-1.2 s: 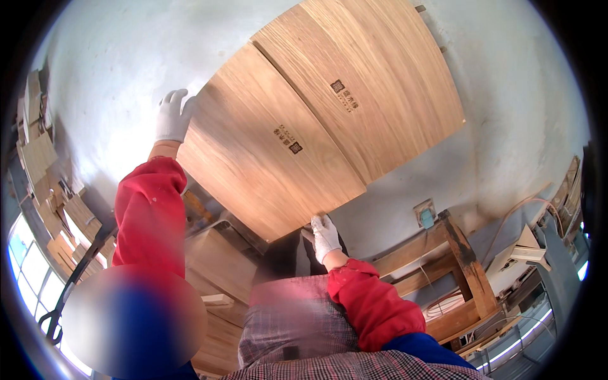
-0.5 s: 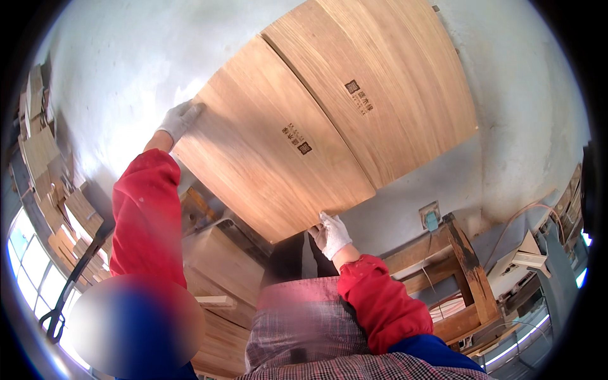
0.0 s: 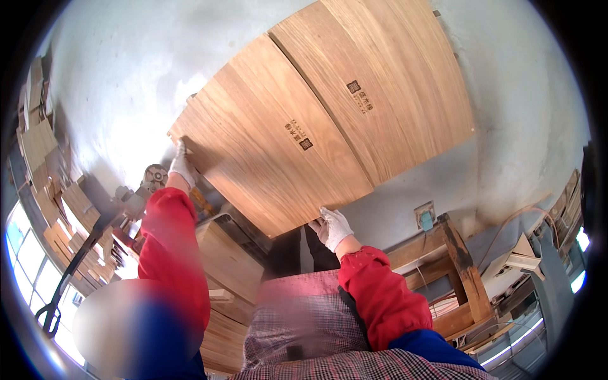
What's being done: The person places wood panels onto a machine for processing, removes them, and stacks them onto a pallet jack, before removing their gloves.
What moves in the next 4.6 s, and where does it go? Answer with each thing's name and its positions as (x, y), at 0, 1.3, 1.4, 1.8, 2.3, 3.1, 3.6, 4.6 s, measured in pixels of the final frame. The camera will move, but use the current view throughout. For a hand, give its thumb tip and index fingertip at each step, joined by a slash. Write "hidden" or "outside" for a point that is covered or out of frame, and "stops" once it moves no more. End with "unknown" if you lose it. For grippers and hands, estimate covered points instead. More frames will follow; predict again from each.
wood panel with stamped logo: (271, 141) (256, 157) stops
wood panel with stamped logo: hidden (194, 355) (194, 355) (201, 326) (212, 312) (390, 69) (388, 71) (383, 63)
stained white work glove: (333, 229) (271, 319) (255, 340) (258, 343) (305, 327) (482, 91) (470, 95) (474, 135)
left hand: (182, 135)/(192, 146) (210, 368)/(191, 359) (186, 351)/(175, 351) (200, 340)/(198, 341) (238, 345)/(237, 338) (326, 161)/(294, 151) (327, 162)/(297, 153) (332, 179)/(316, 169)
right hand: (321, 208)/(323, 206) (249, 339)/(244, 329) (238, 361)/(234, 345) (238, 357)/(241, 351) (265, 336)/(275, 325) (474, 60)/(465, 74) (462, 69)/(457, 78) (462, 122)/(472, 102)

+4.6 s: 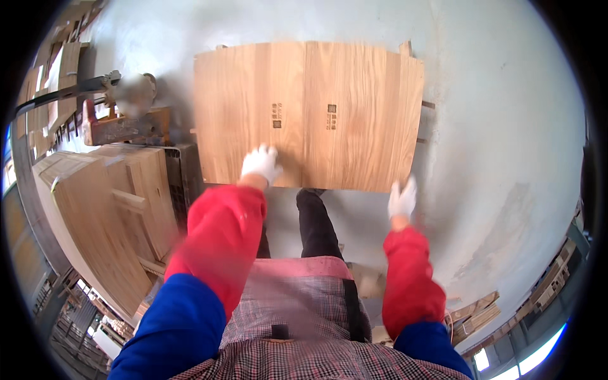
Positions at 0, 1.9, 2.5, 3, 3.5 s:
stained white work glove: (402, 199) (99, 261) (93, 280) stops
left hand: (278, 168)/(271, 155) (81, 254)/(83, 248) (114, 301)/(113, 297) (129, 321)/(122, 318) (126, 337)/(120, 322)
right hand: (396, 183)/(413, 174) (113, 308)/(112, 288) (110, 300)/(114, 289) (115, 306)/(120, 300) (103, 301)/(108, 296)

